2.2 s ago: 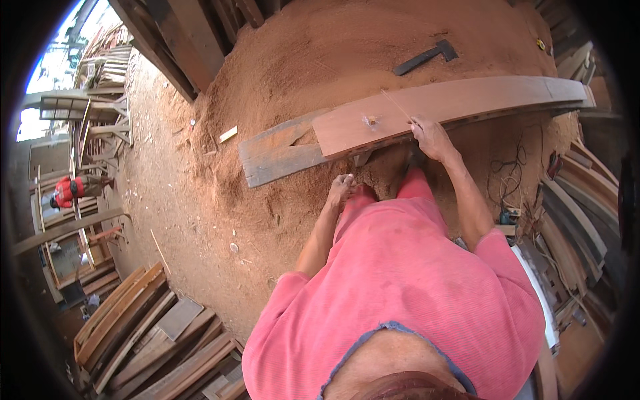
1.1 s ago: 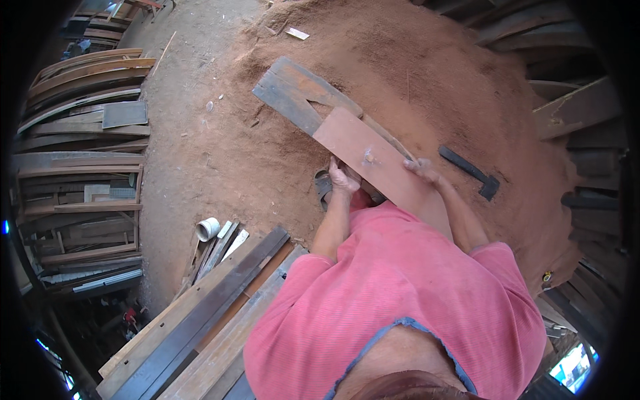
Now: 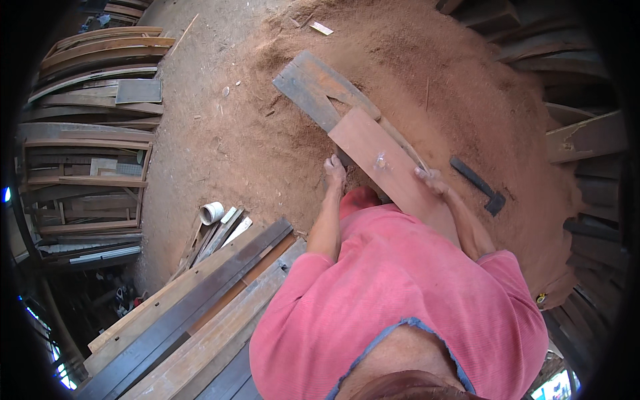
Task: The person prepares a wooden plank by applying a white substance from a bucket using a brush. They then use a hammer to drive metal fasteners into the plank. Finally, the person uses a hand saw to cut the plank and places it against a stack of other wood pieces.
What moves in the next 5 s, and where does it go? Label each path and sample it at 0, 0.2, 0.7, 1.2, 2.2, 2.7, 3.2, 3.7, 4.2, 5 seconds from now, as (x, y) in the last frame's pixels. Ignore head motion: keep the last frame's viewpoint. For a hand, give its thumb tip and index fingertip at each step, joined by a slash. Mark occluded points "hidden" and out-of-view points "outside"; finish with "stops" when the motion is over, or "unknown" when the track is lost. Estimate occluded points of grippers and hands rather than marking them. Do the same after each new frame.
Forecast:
long reddish wooden plank: (420, 195) (419, 196) (504, 307) stops
small dark square board: (344, 158) (336, 168) (308, 150) (369, 125) (384, 303) (365, 307) (395, 331) (406, 343) (439, 356) (496, 347)
thin wooden stick: (420, 163) (420, 163) (400, 157) (435, 169) (386, 319) (370, 319) (394, 340) (404, 353) (440, 362) (489, 347)
left hand: (335, 155)/(336, 159) (318, 174)/(315, 176) (287, 164)/(299, 163) (343, 116)/(347, 119) (432, 222)/(447, 203) (437, 210)/(447, 183) (499, 267)/(501, 257) (485, 315)/(495, 312) (500, 334)/(509, 330) unknown
right hand: (414, 171)/(417, 180) (412, 168)/(417, 177) (408, 168)/(410, 166) (420, 182)/(421, 181) (382, 310)/(376, 309) (365, 312)/(361, 310) (395, 335)/(388, 333) (403, 350)/(398, 346) (438, 361)/(435, 359) (492, 346)/(491, 344)

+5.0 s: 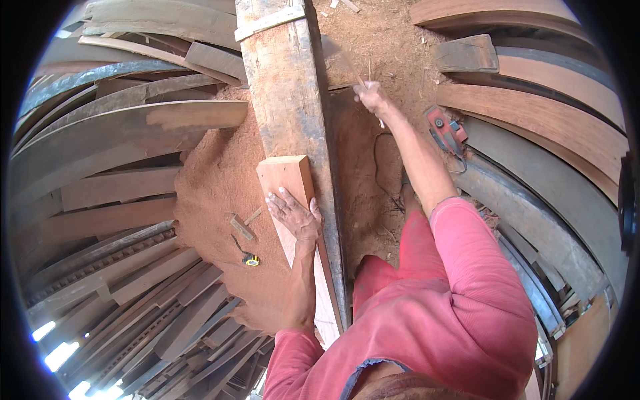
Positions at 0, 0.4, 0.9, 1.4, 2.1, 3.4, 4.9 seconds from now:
thin wooden stick: (363, 85) (429, 158) (460, 178) hidden hidden hidden hidden
right hand: (354, 86)/(357, 96) (429, 169)/(431, 171) (459, 191)/(457, 189) (441, 235)/(443, 235) (425, 260)/(422, 259) (465, 267)/(461, 267) (542, 220)/(541, 221)

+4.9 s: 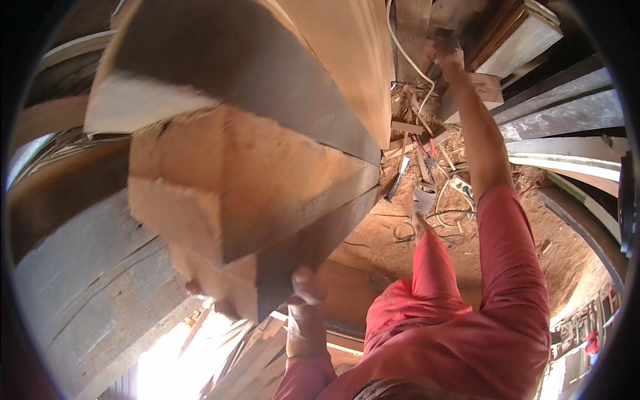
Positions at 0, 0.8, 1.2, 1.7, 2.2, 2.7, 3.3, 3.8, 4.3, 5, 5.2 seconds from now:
hand saw with black handle: (443, 38) (460, 191) (322, 368) (368, 390) (419, 396) (460, 381) (491, 371) (509, 365) (513, 364) (526, 360) (533, 355)
left hand: (310, 256)/(237, 265) (366, 285)/(334, 277) (381, 342)/(385, 337) (373, 389)/(367, 379) (420, 395)/(415, 393) (458, 386)/(455, 382) (524, 339)/(522, 336) (516, 357)/(521, 359) (527, 349)/(531, 350) (538, 343)/(531, 345) (534, 348)/(531, 351)
right hand: (433, 43)/(438, 40) (467, 200)/(473, 175) (333, 376)/(336, 364) (375, 397)/(380, 392) (401, 399)/(410, 394) (443, 385)/(449, 375) (483, 372)/(486, 368) (505, 366)/(507, 362) (509, 366)/(511, 362) (533, 360)/(528, 356) (541, 354)/(536, 350)

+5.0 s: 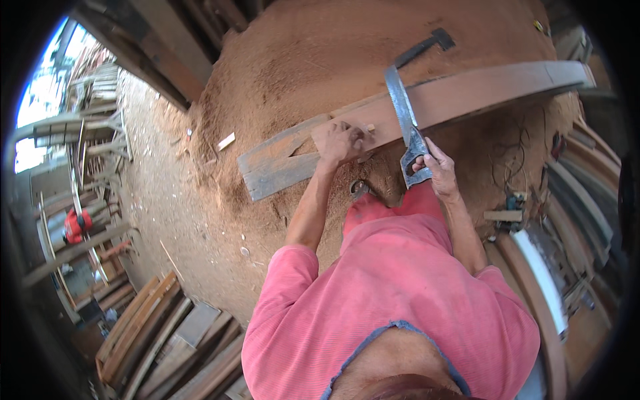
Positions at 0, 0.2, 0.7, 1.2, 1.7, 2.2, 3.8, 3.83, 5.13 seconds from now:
long reddish wooden plank: (450, 96) (450, 96) (418, 104) (396, 111) (396, 114) (399, 111) (396, 112) stops
hand saw with black handle: (408, 125) (404, 146) (380, 156) (377, 154) (375, 165) (377, 148) (374, 144) (373, 151) (371, 142)
left hand: (357, 146)/(361, 128) (336, 129)/(326, 114) (323, 122)/(316, 111) (317, 121)/(313, 114) (313, 124)/(310, 115) (315, 123)/(312, 114) stops
right hand: (425, 155)/(424, 139) (418, 177)/(418, 162) (389, 193)/(389, 177) (384, 186)/(383, 173) (380, 205)/(380, 191) (384, 181)/(381, 168) (377, 179)/(376, 166) (376, 188)/(376, 175) (370, 183)/(371, 170)

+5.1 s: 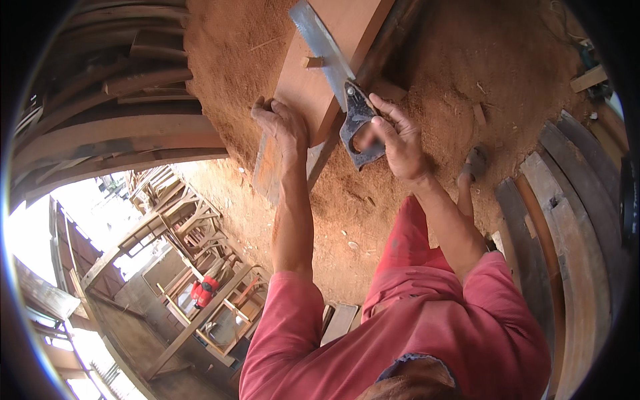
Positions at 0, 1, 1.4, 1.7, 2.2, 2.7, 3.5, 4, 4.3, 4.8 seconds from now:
long reddish wooden plank: (350, 22) (349, 25) (351, 24) (352, 26) (350, 21) (346, 20) (348, 16) (355, 10) (354, 6) (356, 4)
hand saw with black handle: (339, 78) (346, 85) (343, 83) (352, 104) (341, 84) (360, 137) (351, 116) (338, 71) (349, 103) (338, 67)
left hand: (274, 104)/(263, 101) (261, 108)/(259, 99) (261, 106)/(259, 97) (262, 106)/(259, 100) (264, 105)/(258, 98) (260, 109)/(258, 99) (262, 108)/(260, 100) (265, 101)/(261, 96) (264, 103)/(259, 97) (273, 96)/(256, 94)
right hand: (380, 131)/(373, 111) (391, 130)/(382, 112) (383, 127)/(375, 107) (388, 159)/(383, 138) (383, 144)/(378, 123) (389, 178)/(386, 155) (384, 168)/(381, 147) (375, 123)/(370, 106) (384, 152)/(380, 133) (370, 121)/(365, 103)

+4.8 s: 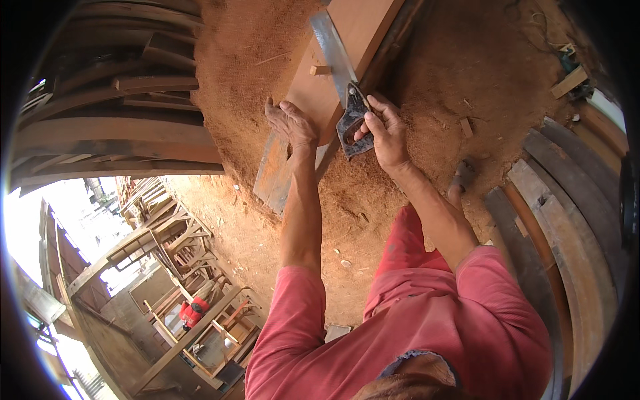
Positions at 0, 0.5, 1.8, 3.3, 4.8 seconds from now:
long reddish wooden plank: (360, 25) (369, 5) stops
hand saw with black handle: (343, 78) (365, 100) (497, 119) hidden hidden
left hand: (284, 101)/(266, 102) (294, 76)/(284, 71) (349, 85)/(331, 70) unknown
right hand: (370, 124)/(365, 111) (398, 141)/(393, 126) (517, 171)/(506, 163) unknown

